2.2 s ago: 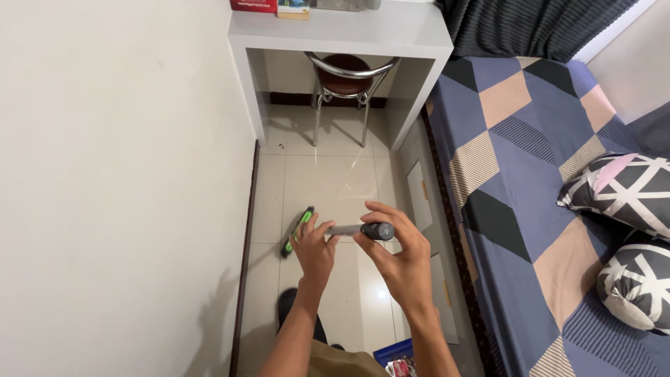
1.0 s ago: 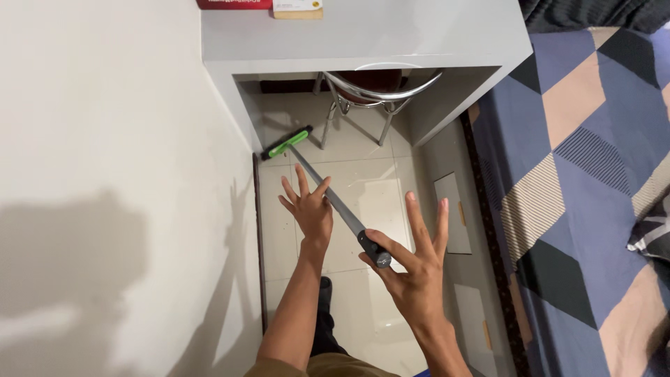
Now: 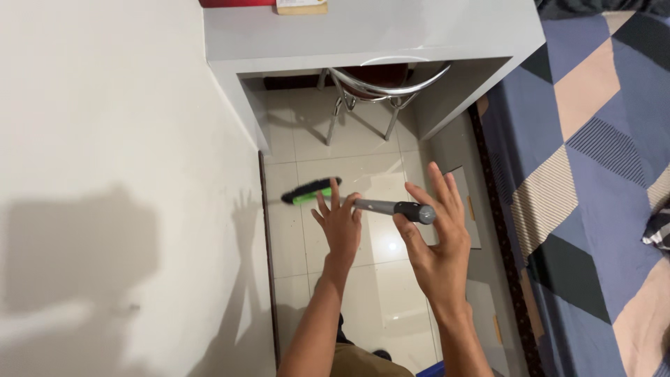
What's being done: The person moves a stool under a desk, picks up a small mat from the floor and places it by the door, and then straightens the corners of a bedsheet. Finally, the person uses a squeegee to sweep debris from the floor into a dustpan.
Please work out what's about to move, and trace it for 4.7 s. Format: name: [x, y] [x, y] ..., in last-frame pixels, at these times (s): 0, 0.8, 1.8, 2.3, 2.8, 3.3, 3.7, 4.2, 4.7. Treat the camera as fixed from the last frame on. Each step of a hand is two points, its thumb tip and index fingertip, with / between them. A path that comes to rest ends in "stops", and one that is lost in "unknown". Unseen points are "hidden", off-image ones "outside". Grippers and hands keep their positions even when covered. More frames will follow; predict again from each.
green broom with gray handle: [358, 203] [329, 188] [364, 229] [412, 269] [467, 344] outside outside outside outside
left hand: [359, 208]/[358, 197] [327, 194]/[331, 183] [360, 233]/[359, 216] [396, 268]/[399, 255] [436, 333]/[444, 320] outside outside outside outside
right hand: [394, 221]/[407, 193] [353, 218]/[360, 196] [425, 247]/[446, 216] [474, 285]/[499, 260] outside outside outside outside outside

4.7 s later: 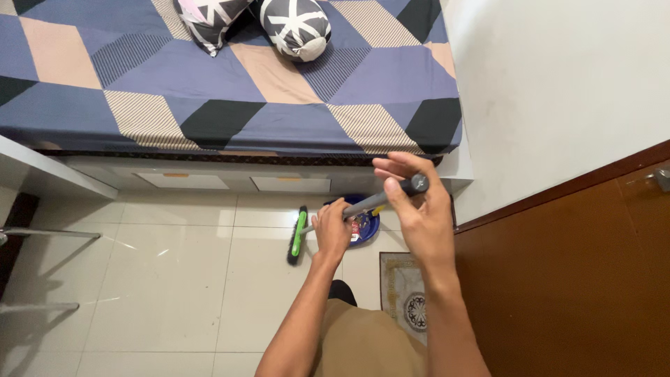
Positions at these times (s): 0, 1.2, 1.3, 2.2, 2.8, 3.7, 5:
green broom with gray handle: [350, 210] [323, 166] [327, 177] [335, 160] [349, 163] [319, 170] [367, 176]
blue long-handled dustpan: [361, 222] [361, 222] [361, 222] [361, 222] [349, 201] [319, 202] [364, 202]
left hand: [351, 219]/[352, 209] [330, 182]/[327, 171] [329, 183]/[324, 168] [350, 161]/[348, 156] [360, 150]/[352, 149] [335, 156]/[329, 150] [384, 166]/[378, 161]
right hand: [389, 179]/[391, 156] [335, 162]/[341, 117] [337, 170]/[339, 127] [430, 151]/[422, 150] [390, 160]/[391, 163] [411, 200]/[403, 199] [435, 200]/[428, 198]

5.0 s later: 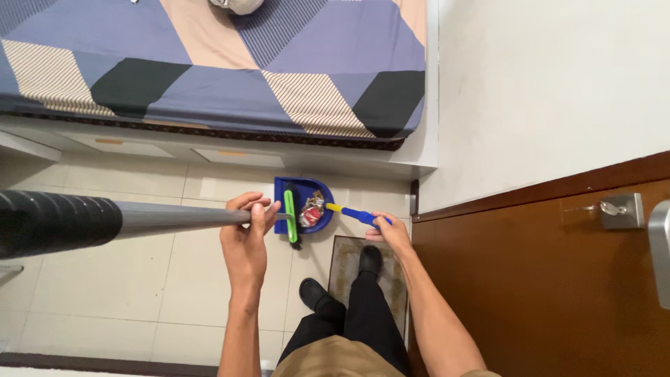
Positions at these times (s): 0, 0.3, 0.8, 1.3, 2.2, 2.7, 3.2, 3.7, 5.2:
green broom with gray handle: [232, 218] [279, 202] [317, 196] [314, 205] [304, 185] [260, 202] [204, 209] [188, 220] [183, 234]
blue long-handled dustpan: [308, 206] [337, 204] [358, 195] [359, 200] [302, 231] stops
left hand: [258, 205]/[257, 195] [306, 192]/[305, 184] [337, 185]/[336, 180] [328, 192]/[328, 187] [321, 192]/[310, 180] [287, 204]/[281, 192] [243, 208]/[236, 200] [232, 211]/[230, 211] [213, 232]/[208, 227]
right hand: [378, 220]/[372, 215] [397, 211]/[392, 208] [410, 188]/[406, 188] [411, 179]/[419, 175] [332, 210]/[326, 164] [207, 193]/[204, 160] [129, 215]/[114, 176] [123, 257]/[64, 235] [147, 234]/[126, 197]

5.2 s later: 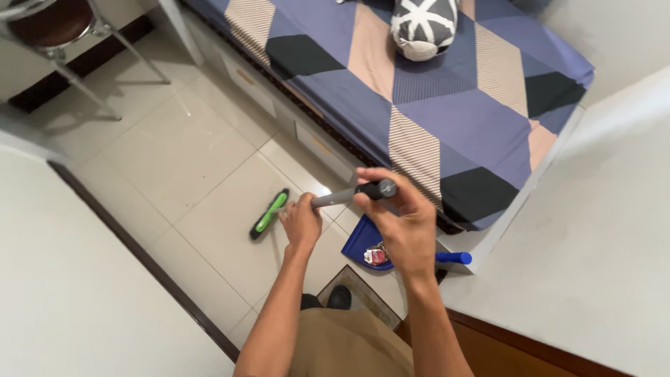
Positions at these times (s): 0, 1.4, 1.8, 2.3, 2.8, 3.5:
green broom with gray handle: [321, 201] [279, 236] [248, 222] [247, 241] [195, 248] [174, 257]
left hand: [314, 207]/[314, 201] [296, 242]/[292, 237] [270, 223]/[266, 214] [270, 247]/[265, 237] [231, 239]/[225, 228] [215, 249]/[207, 238]
right hand: [356, 200]/[364, 173] [250, 201]/[259, 180] [225, 224]/[221, 197] [212, 211]/[218, 191] [147, 258]/[158, 240] [112, 240]/[132, 226]

